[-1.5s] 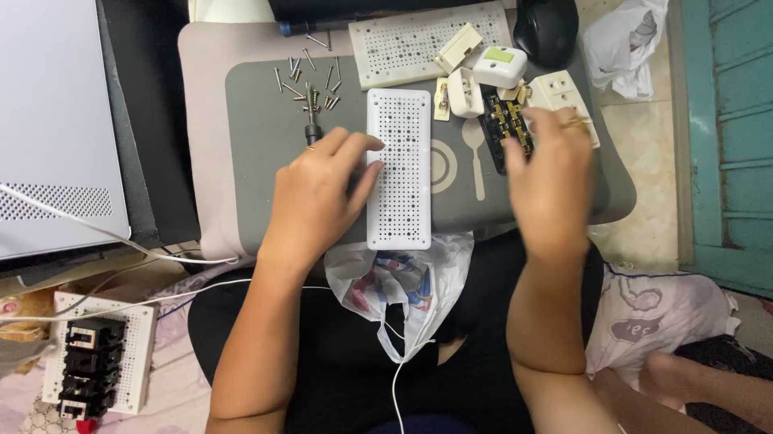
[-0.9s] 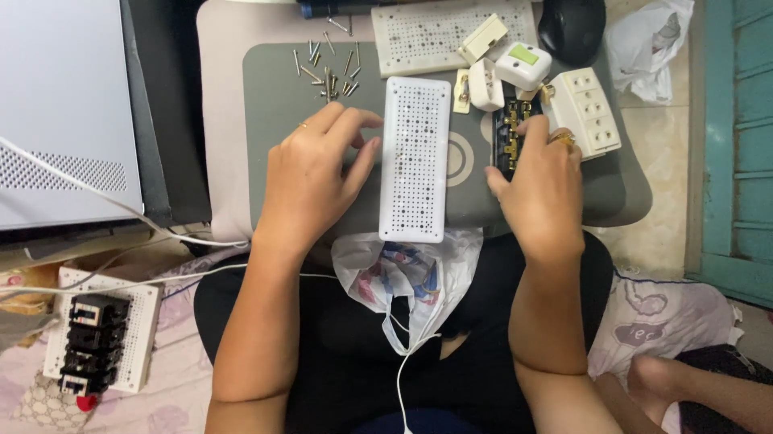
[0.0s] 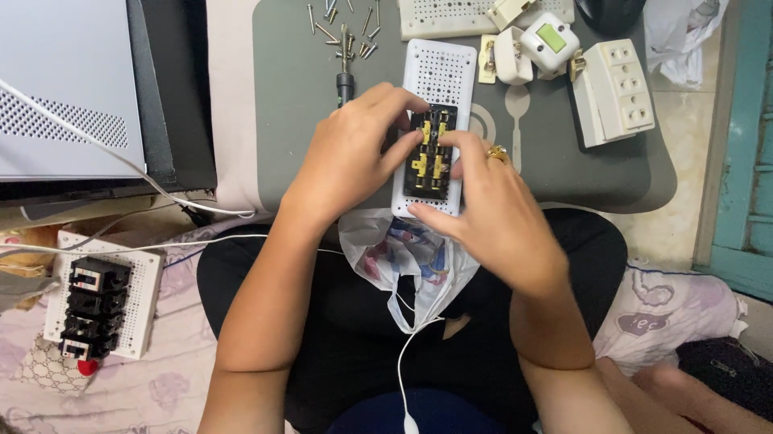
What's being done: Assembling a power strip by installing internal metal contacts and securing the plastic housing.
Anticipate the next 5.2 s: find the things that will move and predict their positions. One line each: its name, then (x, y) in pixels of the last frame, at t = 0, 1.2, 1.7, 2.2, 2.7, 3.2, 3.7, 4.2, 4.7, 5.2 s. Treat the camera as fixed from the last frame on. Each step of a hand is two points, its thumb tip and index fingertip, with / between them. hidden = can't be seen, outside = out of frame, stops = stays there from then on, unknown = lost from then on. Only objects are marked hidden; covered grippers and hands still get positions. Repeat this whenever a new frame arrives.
black socket base with brass contacts: (431, 151) (431, 167) stops
black-handled screwdriver: (344, 82) (344, 82) (344, 82) (344, 83) (332, 79) (320, 75) (309, 71) stops
left hand: (416, 134)/(419, 114) (410, 209)/(443, 111) (431, 203)/(433, 97) (347, 104)/(320, 110) (336, 74)/(316, 41) (351, 65)/(347, 63) (380, 104)/(377, 99) (384, 102)/(379, 103) (381, 133)/(392, 141) (449, 192)/(457, 189)
right hand: (413, 213)/(441, 146) (442, 222)/(446, 118) (439, 226)/(445, 115) (469, 194)/(468, 94) (474, 188)/(467, 101) (460, 177)/(450, 116) (457, 167)/(445, 125) (460, 165)/(447, 126) (450, 171)/(443, 131) (448, 174)/(441, 130)

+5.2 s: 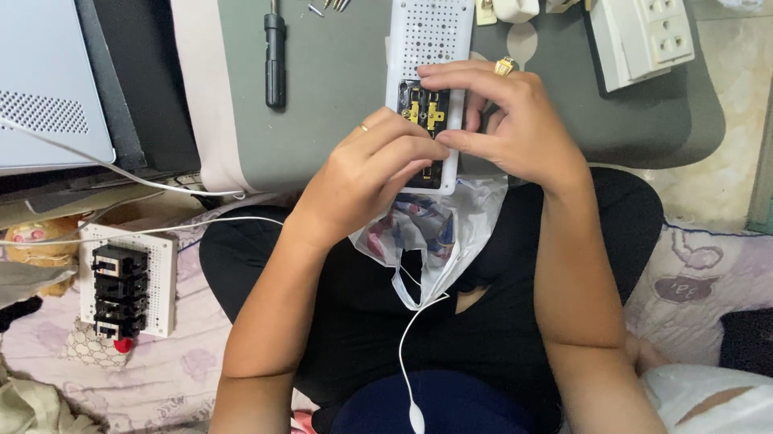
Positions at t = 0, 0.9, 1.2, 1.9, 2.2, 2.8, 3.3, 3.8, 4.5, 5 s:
black socket base with brass contacts: (422, 130) (422, 128) (422, 129) (423, 135) (423, 135) (423, 136) (428, 131) (427, 138) (430, 117) (432, 114)
black-handled screwdriver: (274, 34) (274, 34) (274, 34) (274, 34) (274, 34) (274, 34) (243, 12) (353, 144) (432, 175) hidden
left hand: (430, 158)/(440, 153) (440, 169)/(475, 162) (440, 165)/(460, 168) (437, 161)/(443, 180) (433, 160)/(435, 180) (304, 59)/(301, 47) (242, 38)/(227, 56) (404, 146)/(340, 87) (460, 180)/(450, 144) (495, 219)/(523, 199)
right hand: (438, 138)/(424, 87) (434, 144)/(425, 88) (436, 145)/(424, 90) (434, 140)/(425, 90) (434, 139)/(426, 92) (437, 140)/(428, 90) (438, 161)/(423, 86) (433, 167)/(424, 87) (455, 147)/(422, 95) (434, 157)/(427, 90)

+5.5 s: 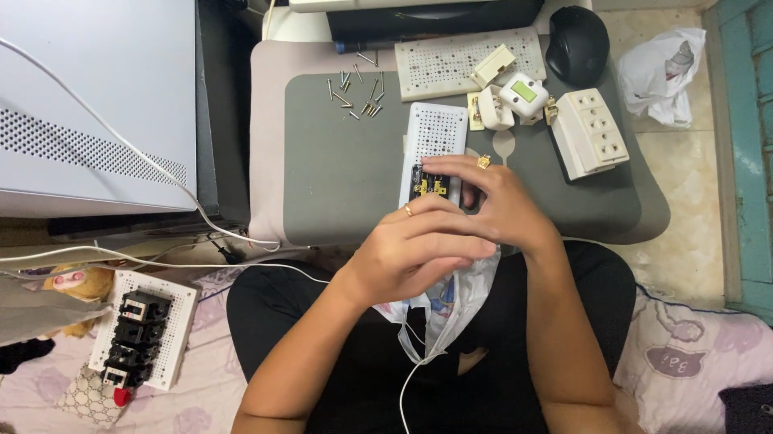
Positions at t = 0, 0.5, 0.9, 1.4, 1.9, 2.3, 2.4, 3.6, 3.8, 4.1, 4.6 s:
left hand: (478, 255)/(495, 250) (480, 259)/(486, 241) (473, 247)/(486, 235) (474, 230)/(472, 258) (475, 238)/(467, 269) (459, 221)/(470, 251) (473, 224)/(464, 258) (480, 280)/(457, 238) (439, 236)/(472, 237) (435, 249)/(469, 250) (433, 232)/(470, 222)
right hand: (430, 221)/(428, 171) (430, 220)/(426, 173) (432, 220)/(429, 172) (434, 215)/(426, 176) (435, 223)/(429, 172) (435, 217)/(424, 174) (435, 216)/(426, 174) (462, 203)/(426, 177) stops

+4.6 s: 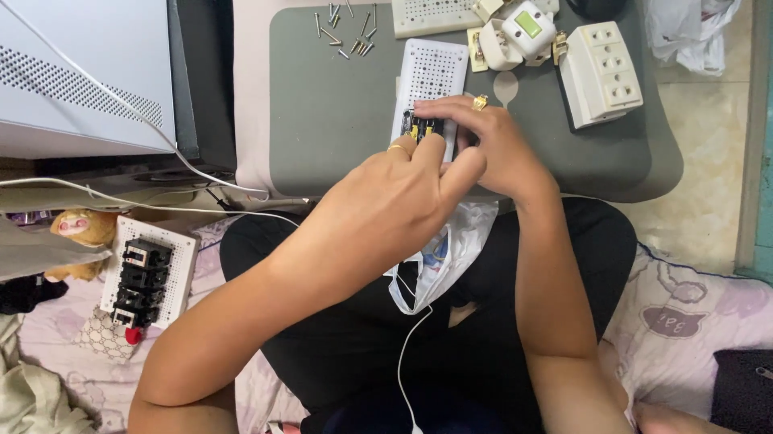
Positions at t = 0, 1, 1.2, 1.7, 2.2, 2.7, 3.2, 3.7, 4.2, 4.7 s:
white perforated mounting board: (428, 122) (428, 119) (428, 118) (430, 119) (431, 118) (423, 109) (422, 76) (434, 86) (434, 86) (460, 76)
black socket base with brass contacts: (422, 129) (422, 128) (421, 135) (423, 125) (422, 165) (407, 151) (416, 133) (423, 148) (422, 149) (447, 130)
black-handled screwdriver: hidden hidden hidden hidden (381, 144) (362, 137) (340, 130) (343, 132) (342, 131) (307, 118)
left hand: (413, 172)/(451, 161) (451, 142)/(454, 194) (449, 154)/(431, 209) (446, 138)/(440, 193) (434, 125)/(421, 146) (392, 141)/(387, 100) (385, 125)/(382, 86) (390, 131)/(393, 96) (390, 132)/(391, 101) (336, 101)/(343, 90)
right hand: (451, 147)/(417, 120) (429, 158)/(421, 115) (424, 163)/(423, 112) (420, 166)/(426, 116) (423, 173)/(423, 114) (416, 176)/(421, 105) (431, 126)/(457, 53) (424, 140)/(445, 88) (423, 142)/(445, 88) (451, 113)/(470, 65)

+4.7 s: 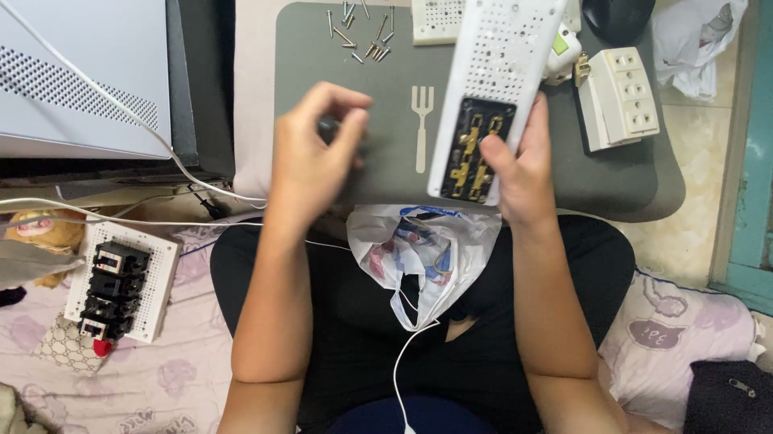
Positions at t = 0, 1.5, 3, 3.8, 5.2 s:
white perforated mounting board: (493, 94) (482, 99) (484, 93) (482, 97) (457, 110)
black socket base with brass contacts: (478, 151) (468, 150) (462, 147) (461, 151) (451, 159)
black-handled screwdriver: (330, 130) (270, 98) (393, 127) (413, 137) (397, 122)
small metal screw: hidden hidden hidden (461, 106) (434, 120)
left hand: (362, 114)/(371, 102) (352, 43)/(356, 34) (438, 101)/(430, 110) (451, 104)/(445, 118) (410, 113)/(404, 109)
right hand: (487, 135)/(506, 85) (479, 125)/(491, 86) (467, 138)/(497, 79) (464, 141)/(493, 77) (447, 139)/(474, 79)

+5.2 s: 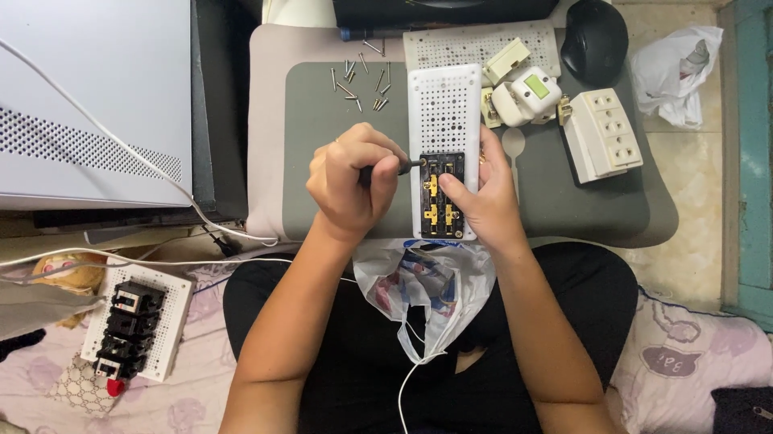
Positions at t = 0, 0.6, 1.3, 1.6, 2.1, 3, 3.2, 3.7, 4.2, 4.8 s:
white perforated mounting board: (444, 152) (444, 152) (438, 160) (438, 161) (440, 162) (446, 160) (442, 168) (445, 164) (456, 157) (440, 170)
black socket base with brass contacts: (442, 195) (442, 196) (439, 204) (437, 203) (439, 205) (442, 204) (440, 212) (441, 207) (445, 199) (440, 214)
black-handled screwdriver: (384, 170) hidden hidden (404, 175) (397, 174) hidden hidden hidden (416, 170) hidden
small metal screw: (458, 234) (458, 235) (457, 241) (455, 241) (458, 241) (456, 241) (457, 248) (454, 245) (452, 239) (455, 250)
left hand: (395, 163)/(391, 158) (407, 170)/(427, 157) (396, 182)/(421, 196) (339, 172)/(389, 187) (350, 141)/(388, 167) (341, 175)/(390, 204) (382, 159)/(377, 211) (372, 174)/(382, 219) (355, 186)/(395, 202) (410, 195)/(399, 237)
right hand: (437, 178)/(459, 124) (439, 174)/(461, 121) (431, 188)/(453, 127) (432, 185)/(454, 129) (433, 187)/(457, 132) (437, 182)/(461, 128) (433, 195)/(457, 132) (434, 189)/(461, 126) (449, 176)/(478, 121) (430, 196)/(454, 126)

